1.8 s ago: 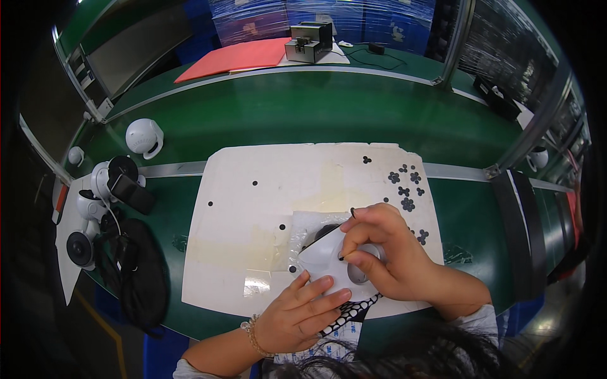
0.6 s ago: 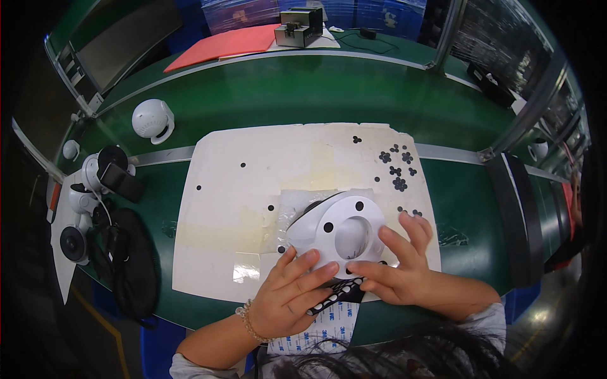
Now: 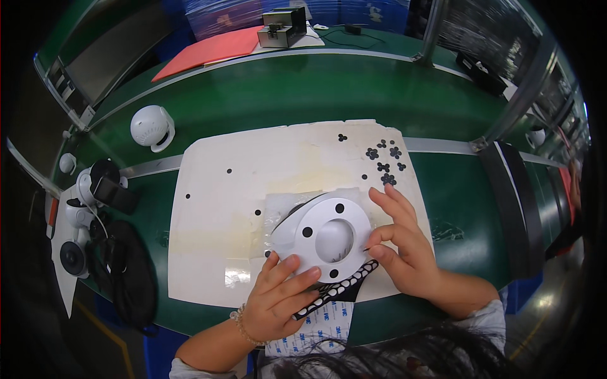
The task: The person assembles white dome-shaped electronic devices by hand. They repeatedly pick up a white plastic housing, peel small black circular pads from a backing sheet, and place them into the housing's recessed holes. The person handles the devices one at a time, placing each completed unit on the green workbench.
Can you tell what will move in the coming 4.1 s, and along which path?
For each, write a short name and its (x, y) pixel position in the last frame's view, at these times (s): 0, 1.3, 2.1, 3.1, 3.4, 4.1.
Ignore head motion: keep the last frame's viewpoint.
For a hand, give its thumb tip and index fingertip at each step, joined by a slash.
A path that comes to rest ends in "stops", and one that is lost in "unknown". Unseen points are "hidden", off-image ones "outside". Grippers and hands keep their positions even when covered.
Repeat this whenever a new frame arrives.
white dome-shaped device: (322, 237) (391, 89) (419, 96) stops
white dome-shaped device: (153, 128) (153, 128) (218, 111) (313, 238) stops
backing sheet of black adhesive pads: (327, 306) (337, 297) (331, 305) (293, 320) stops
left hand: (303, 303)/(314, 293) (318, 295)/(321, 285) (317, 314)/(329, 295) (301, 304)/(300, 294) (301, 303)/(294, 295) (304, 306)/(297, 299)
right hand: (370, 254)/(369, 247) (388, 120)/(388, 118) (242, 108)/(245, 99) (321, 309)/(317, 302) (323, 307)/(317, 296) (317, 324)/(307, 324)

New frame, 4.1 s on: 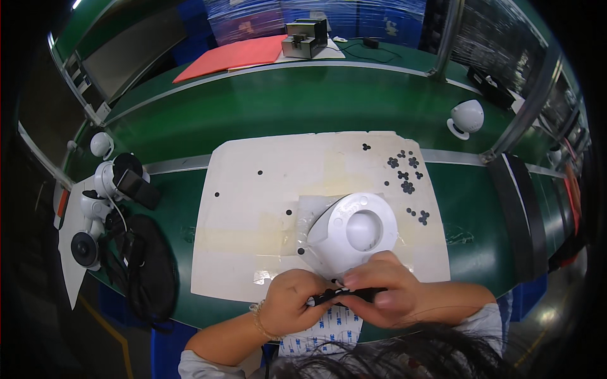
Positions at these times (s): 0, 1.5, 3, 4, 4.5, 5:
white dome-shaped device: (353, 232) (346, 234) (356, 234) (362, 232) (362, 231) (409, 156)
backing sheet of black adhesive pads: (330, 311) (350, 304) (349, 304) (355, 301) stops
left hand: (334, 298)/(328, 291) (342, 305)/(342, 291) (342, 301)/(342, 286) (338, 299)/(340, 286) stops
right hand: (350, 312)/(347, 307) (360, 237)/(352, 196) (381, 277)/(378, 265) (398, 244)/(396, 240) (403, 249)/(404, 235) (419, 153)/(406, 156)

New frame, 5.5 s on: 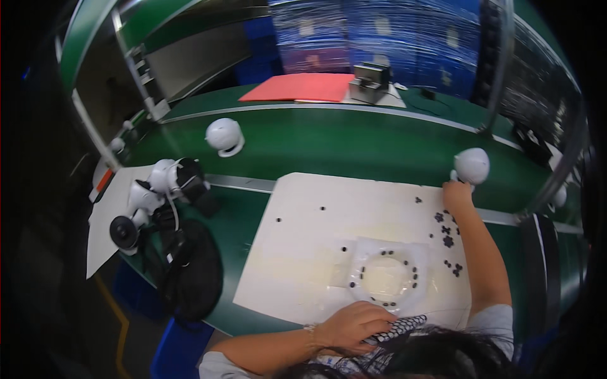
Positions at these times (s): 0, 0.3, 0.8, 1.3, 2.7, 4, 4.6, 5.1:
white dome-shaped device: (470, 167) (547, 201) stops
white dome-shaped device: (224, 135) (224, 135) (224, 135) (224, 135) (305, 158) (402, 270) stops
backing sheet of black adhesive pads: (394, 333) hidden hidden hidden hidden (375, 331) (370, 337) (372, 331)
left hand: (375, 341)/(389, 327) (370, 340)/(390, 330) (378, 345)/(398, 331) (368, 338)/(394, 329) (366, 340)/(395, 332) (356, 321)/(360, 312) (349, 330)/(366, 315) (354, 332)/(367, 316)
right hand: (446, 192)/(445, 190) (315, 214)/(311, 203) (290, 212)/(290, 200) (291, 213)/(291, 203) (309, 151)/(313, 146) (417, 320)/(415, 297) (408, 326)/(407, 314) (400, 351)/(389, 349)

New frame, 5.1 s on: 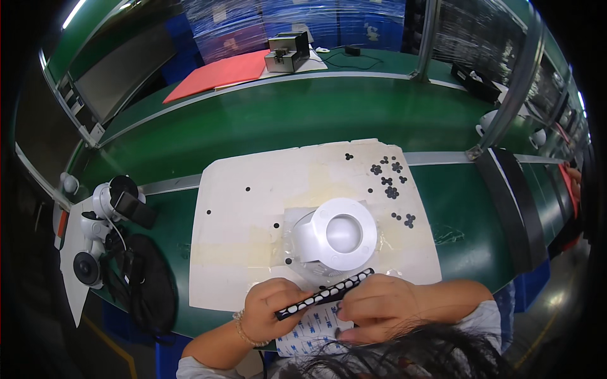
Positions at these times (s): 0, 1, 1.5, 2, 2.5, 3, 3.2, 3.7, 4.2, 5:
white dome-shaped device: (334, 237) (333, 243) (324, 245) (323, 246) (331, 243) stops
backing sheet of black adhesive pads: (318, 310) (330, 308) (331, 308) (330, 309) (330, 311) (329, 313) (332, 311) (331, 311) (333, 307) hidden
left hand: (305, 312)/(311, 293) (306, 304)/(320, 294) (306, 304)/(323, 293) (307, 306)/(324, 293) (316, 305)/(325, 294) (321, 304)/(323, 294) stops
right hand: (353, 328)/(336, 330) (370, 227)/(366, 202) (338, 236)/(338, 185) (339, 237)/(338, 195) (353, 272)/(354, 270) (353, 281)/(350, 270) (357, 291)/(354, 273) (356, 308)/(359, 299) (377, 262)/(376, 257) (379, 253)/(383, 224)

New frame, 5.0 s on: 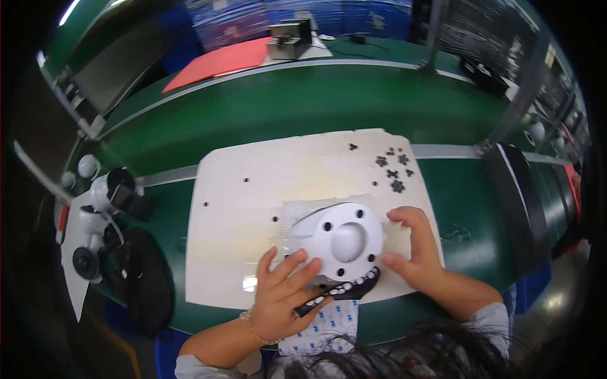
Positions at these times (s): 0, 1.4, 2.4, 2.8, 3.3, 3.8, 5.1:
white dome-shaped device: (338, 240) (399, 98) (450, 105) stops
white dome-shaped device: hidden hidden (216, 334) outside (343, 256) (338, 241) (347, 246)
backing sheet of black adhesive pads: hidden (261, 276) (267, 273) (267, 273) (267, 273) (268, 267) outside
left hand: (323, 300)/(319, 292) (232, 226)/(210, 214) (210, 340)/(214, 337) outside/(138, 367) (307, 299)/(299, 236) (234, 263)/(221, 240) outside
right hand: (384, 252)/(389, 223) (393, 125)/(390, 120) (464, 193)/(458, 186) (312, 367)/(261, 333) (365, 292)/(374, 224) (369, 270)/(362, 214) (324, 374)/(307, 358)

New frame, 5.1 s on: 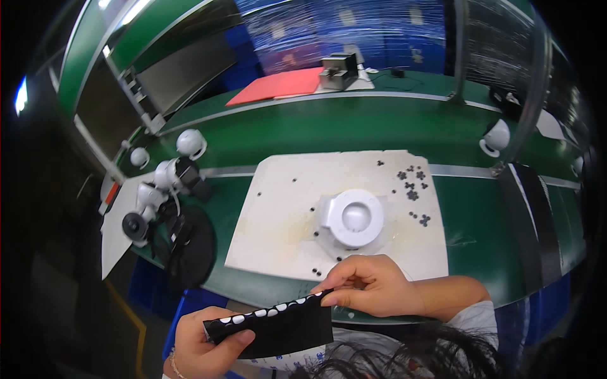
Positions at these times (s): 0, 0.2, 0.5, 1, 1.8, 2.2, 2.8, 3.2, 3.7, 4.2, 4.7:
white dome-shaped device: (353, 219) (353, 219) (353, 219) (353, 219) (362, 209) (362, 206) (363, 205) (360, 207) (348, 197) (355, 208) (344, 204)
backing sheet of black adhesive pads: (280, 334) (302, 324) (338, 282) (345, 274) (359, 286) stops
left hand: (249, 330)/(232, 324) (279, 314)/(273, 309) (323, 269)/(319, 270) (333, 258)/(329, 259) (334, 277)/(345, 258) (339, 274)/(338, 237) (339, 273)/(334, 232) (342, 276)/(336, 234) (336, 283)/(349, 263) (338, 275)/(349, 260) (342, 269)/(348, 258)
right hand: (329, 303)/(320, 280) (353, 294)/(355, 290) (389, 262)/(390, 235) (387, 258)/(385, 244) (394, 210)/(405, 166) (394, 212)/(406, 166) (395, 212)/(408, 168) (395, 211)/(400, 178) (370, 209)/(369, 168) (374, 234)/(371, 227) (365, 244)/(364, 239)

